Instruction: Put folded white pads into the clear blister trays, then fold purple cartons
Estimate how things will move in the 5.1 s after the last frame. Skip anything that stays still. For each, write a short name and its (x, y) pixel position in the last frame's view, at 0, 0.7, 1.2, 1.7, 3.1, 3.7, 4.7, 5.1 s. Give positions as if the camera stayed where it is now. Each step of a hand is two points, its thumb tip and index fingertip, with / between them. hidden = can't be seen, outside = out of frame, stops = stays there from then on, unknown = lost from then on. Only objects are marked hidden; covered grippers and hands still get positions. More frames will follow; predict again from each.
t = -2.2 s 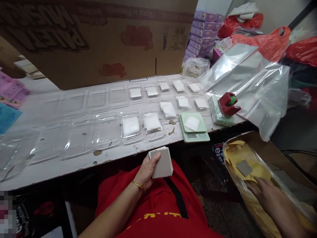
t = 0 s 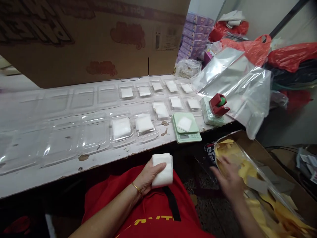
stack of white pads: (162, 169) (165, 163) (163, 159) (164, 162) (168, 162) (165, 160) (168, 156) (166, 157)
folded white pad: hidden hidden hidden (185, 133) (185, 122) (185, 122) (184, 124) (185, 121)
left hand: (166, 163)/(167, 157) (165, 153)/(169, 157) (158, 147)/(167, 153) (163, 153)/(167, 154) (171, 164)/(170, 154) (169, 163)/(168, 149) (170, 156)/(172, 149) (169, 158)/(169, 151)
right hand: (214, 172)/(218, 159) (170, 175)/(162, 171) (167, 164)/(165, 169) (193, 126)/(190, 130) (172, 160)/(168, 150) (172, 159)/(168, 156) (188, 120)/(186, 117) (186, 126)/(184, 120)

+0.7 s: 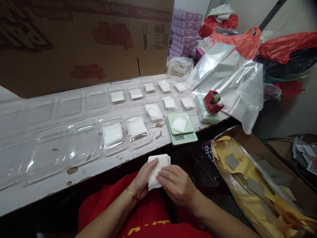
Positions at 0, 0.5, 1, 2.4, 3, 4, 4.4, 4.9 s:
stack of white pads: (158, 171) (156, 166) (158, 168) (162, 168) (158, 167) (161, 162) (160, 163) (161, 165)
folded white pad: hidden hidden (179, 136) (178, 123) (178, 123) (178, 125) (179, 122) (179, 122)
left hand: (158, 159)/(163, 162) (151, 153)/(161, 158) (156, 158)/(162, 159) (165, 171)/(164, 159) (163, 171)/(161, 154) (164, 163)/(166, 153) (163, 164)/(164, 155) (165, 166)/(164, 154)
right hand: (164, 184)/(155, 179) (160, 172)/(158, 177) (186, 128)/(184, 132) (166, 165)/(162, 155) (166, 165)/(161, 162) (182, 122)/(180, 119) (180, 128)/(177, 122) (165, 161)/(160, 155)

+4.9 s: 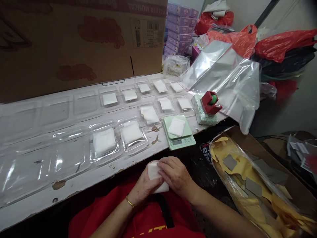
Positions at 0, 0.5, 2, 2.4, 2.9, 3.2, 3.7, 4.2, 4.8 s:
stack of white pads: (158, 176) (158, 179) (156, 171) (154, 171) (152, 170) (152, 170) (153, 170) (156, 171) (154, 170)
left hand: (162, 177)/(161, 163) (163, 181)/(161, 164) (158, 172)/(160, 162) (157, 170)/(157, 160) (155, 169)/(155, 159) (155, 169)/(155, 160) (156, 170)/(156, 160) (160, 170)/(159, 160) (152, 164)/(158, 161)
right hand: (162, 172)/(157, 165) (163, 173)/(160, 171) (187, 122)/(185, 120) (183, 130)/(180, 127) (177, 134)/(175, 132) (176, 134)/(174, 134) (178, 129)/(177, 130) (173, 152)/(169, 152) (155, 189)/(152, 184)

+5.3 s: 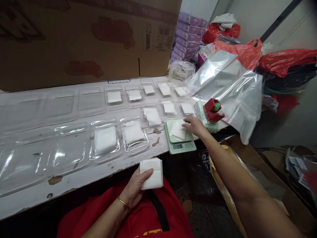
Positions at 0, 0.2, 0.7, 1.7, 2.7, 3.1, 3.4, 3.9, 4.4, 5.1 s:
stack of white pads: (152, 174) (151, 173) (151, 173) (151, 173) (112, 201) (73, 223) (75, 224) (80, 228) (107, 204) (121, 201)
folded white pad: (179, 131) (179, 131) (178, 132) (177, 129) (123, 140) (58, 157) (59, 156) (62, 155) (69, 150) (69, 150)
left hand: (153, 169)/(155, 163) (152, 168)/(155, 163) (152, 169)/(155, 163) (152, 168)/(155, 162) (108, 196)/(117, 185) (67, 219)/(81, 202) (71, 219)/(84, 201) (76, 222)/(88, 205) (105, 200)/(112, 186) (120, 197)/(126, 187)
right hand: (183, 125)/(183, 121) (180, 128)/(181, 123) (181, 128)/(182, 127) (181, 129)/(178, 129) (132, 135)/(129, 135) (56, 150)/(49, 147) (61, 144)/(49, 140) (58, 146)/(44, 140) (165, 137)/(164, 131) (179, 130)/(179, 124)

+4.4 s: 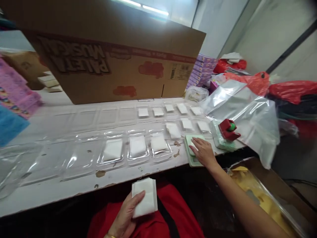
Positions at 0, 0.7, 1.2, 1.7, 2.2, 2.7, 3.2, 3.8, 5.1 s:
stack of white pads: (145, 197) (157, 196) (167, 184) (172, 185) (170, 184) (179, 180) stops
folded white pad: hidden hidden hidden hidden (167, 177) (190, 166) (200, 144) stops
left hand: (145, 191)/(146, 184) (157, 191)/(158, 186) (169, 181)/(168, 173) (175, 184)/(171, 171) (173, 182)/(170, 170) (182, 177)/(182, 169) (181, 177)/(180, 171) (182, 177)/(181, 171) (182, 175)/(181, 169)
right hand: (189, 147)/(188, 142) (199, 143)/(199, 137) (193, 150)/(191, 144) (177, 180)/(173, 179) (178, 185)/(171, 180) (195, 156)/(192, 156) (205, 140)/(204, 134) (208, 140)/(206, 138) (204, 143)/(203, 145)

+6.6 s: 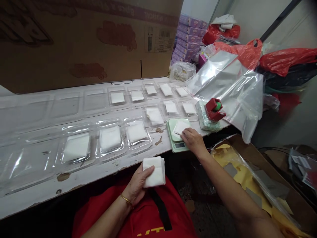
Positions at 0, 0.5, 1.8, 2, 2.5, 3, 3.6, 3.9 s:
stack of white pads: (154, 172) (155, 172) (154, 170) (154, 170) (151, 174) (151, 171) (152, 172) (137, 180)
folded white pad: (181, 128) (182, 128) (179, 132) (180, 131) (180, 131) (181, 131) (181, 132) (174, 133)
left hand: (154, 167)/(156, 161) (155, 167)/(157, 161) (154, 165)/(156, 160) (155, 166)/(157, 159) (153, 171)/(155, 161) (153, 168)/(153, 159) (153, 169)/(153, 158) (136, 177)/(141, 166)
right hand: (182, 135)/(183, 134) (183, 134)/(183, 136) (188, 129)/(187, 131) (173, 148)/(173, 149) (155, 159)/(151, 157) (185, 126)/(185, 120) (182, 130)/(184, 125) (177, 128)/(179, 127)

